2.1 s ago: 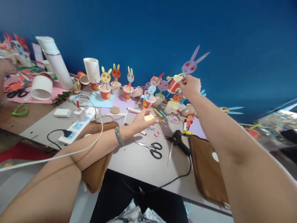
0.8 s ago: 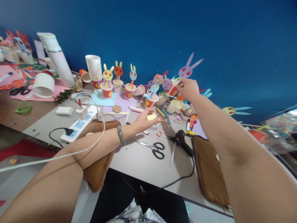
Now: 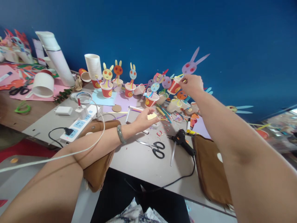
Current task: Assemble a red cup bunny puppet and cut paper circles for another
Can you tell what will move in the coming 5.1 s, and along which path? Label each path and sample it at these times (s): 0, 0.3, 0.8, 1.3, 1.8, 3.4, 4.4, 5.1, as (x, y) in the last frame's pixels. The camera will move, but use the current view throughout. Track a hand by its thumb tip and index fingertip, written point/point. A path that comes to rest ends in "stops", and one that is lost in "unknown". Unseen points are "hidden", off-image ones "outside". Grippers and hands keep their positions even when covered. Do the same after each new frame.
red cup puppet with lilac bunny: (176, 85) (175, 85) (174, 87) (174, 89) (182, 80) (152, 101) stops
beige cup puppet with orange bunny: (174, 105) (174, 105) (174, 105) (174, 105) (174, 105) (173, 106) (180, 105) (177, 109)
left hand: (160, 118)/(156, 111) (160, 118)/(156, 112) (160, 118)/(156, 112) (159, 118)/(156, 112) (158, 117)/(156, 112) (159, 109)/(155, 104) (160, 109)/(155, 101) (160, 109)/(155, 104)
right hand: (181, 83)/(179, 82) (180, 83)/(178, 83) (177, 86)/(176, 86) (178, 87)/(177, 87) (190, 76)/(188, 77) (175, 106)/(176, 106) (183, 111)/(183, 116) (181, 116)/(177, 118)

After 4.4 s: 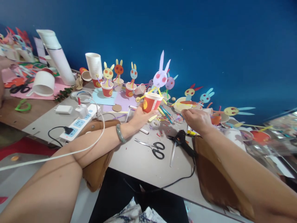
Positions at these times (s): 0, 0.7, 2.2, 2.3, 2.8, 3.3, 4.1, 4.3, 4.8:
beige cup puppet with orange bunny: (181, 105) (178, 109) (171, 104) stops
right hand: (184, 111)/(184, 117) (181, 117)/(178, 119) (172, 106)/(169, 107) (173, 107)/(171, 107) (171, 106)/(172, 106) stops

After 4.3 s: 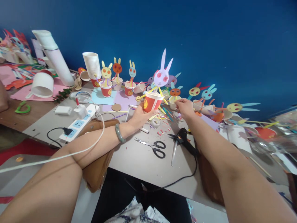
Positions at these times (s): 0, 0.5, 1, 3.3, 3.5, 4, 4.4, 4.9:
red cup puppet with lilac bunny: (153, 101) (153, 101) (153, 101) hidden (158, 119) (158, 120) (157, 120) (155, 117)
small yellow paper circle: hidden hidden hidden (185, 132) (183, 133) (181, 134) (179, 134) (172, 143)

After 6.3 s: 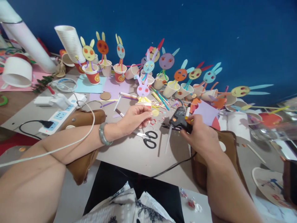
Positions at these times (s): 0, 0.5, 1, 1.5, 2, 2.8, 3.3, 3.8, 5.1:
black hot glue gun: (181, 120) (181, 128) (180, 128) stops
right hand: (182, 128)/(186, 119) (175, 136)/(174, 138) (174, 137)/(169, 140) (173, 135)/(170, 140) (175, 135)/(172, 141) stops

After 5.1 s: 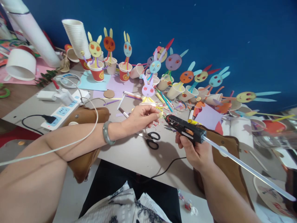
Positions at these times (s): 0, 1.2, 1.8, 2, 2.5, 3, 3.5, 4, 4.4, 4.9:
black hot glue gun: (185, 129) (179, 130) (179, 133) stops
small yellow paper circle: (161, 115) (163, 115) (166, 125) (166, 126) (170, 109) (162, 119) (160, 117) (162, 113) (172, 108) (169, 109)
left hand: (162, 115)/(158, 117) (164, 116)/(157, 119) (166, 126)/(160, 125) (165, 126)/(159, 127) (163, 136)/(161, 136) (162, 122)/(160, 120) (157, 120)/(157, 122) (160, 116)/(155, 117) (157, 105)/(159, 103) (153, 102)/(155, 106)
right hand: (179, 136)/(177, 141) (181, 132)/(180, 127) (170, 121)/(169, 123) (170, 123)/(169, 126) (170, 110)/(173, 111) (164, 122)/(165, 125) (163, 118)/(163, 119) (161, 116)/(166, 118) (171, 108)/(175, 110) (168, 108)/(173, 111)

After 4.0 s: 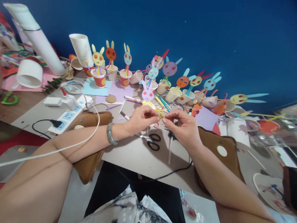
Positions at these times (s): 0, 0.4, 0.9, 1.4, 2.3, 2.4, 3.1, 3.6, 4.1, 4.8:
small yellow paper circle: (161, 115) (170, 111) (168, 112) (164, 112) stops
left hand: (159, 118)/(155, 119) (157, 108)/(159, 107) (152, 105)/(155, 110) unknown
right hand: (160, 118)/(166, 120) (170, 111)/(174, 113) (167, 111)/(172, 113) (164, 113)/(168, 115) (161, 115)/(167, 116) (161, 115)/(167, 116) (162, 115)/(168, 114) (162, 115)/(171, 110) (162, 115)/(169, 109) (163, 115)/(168, 110)

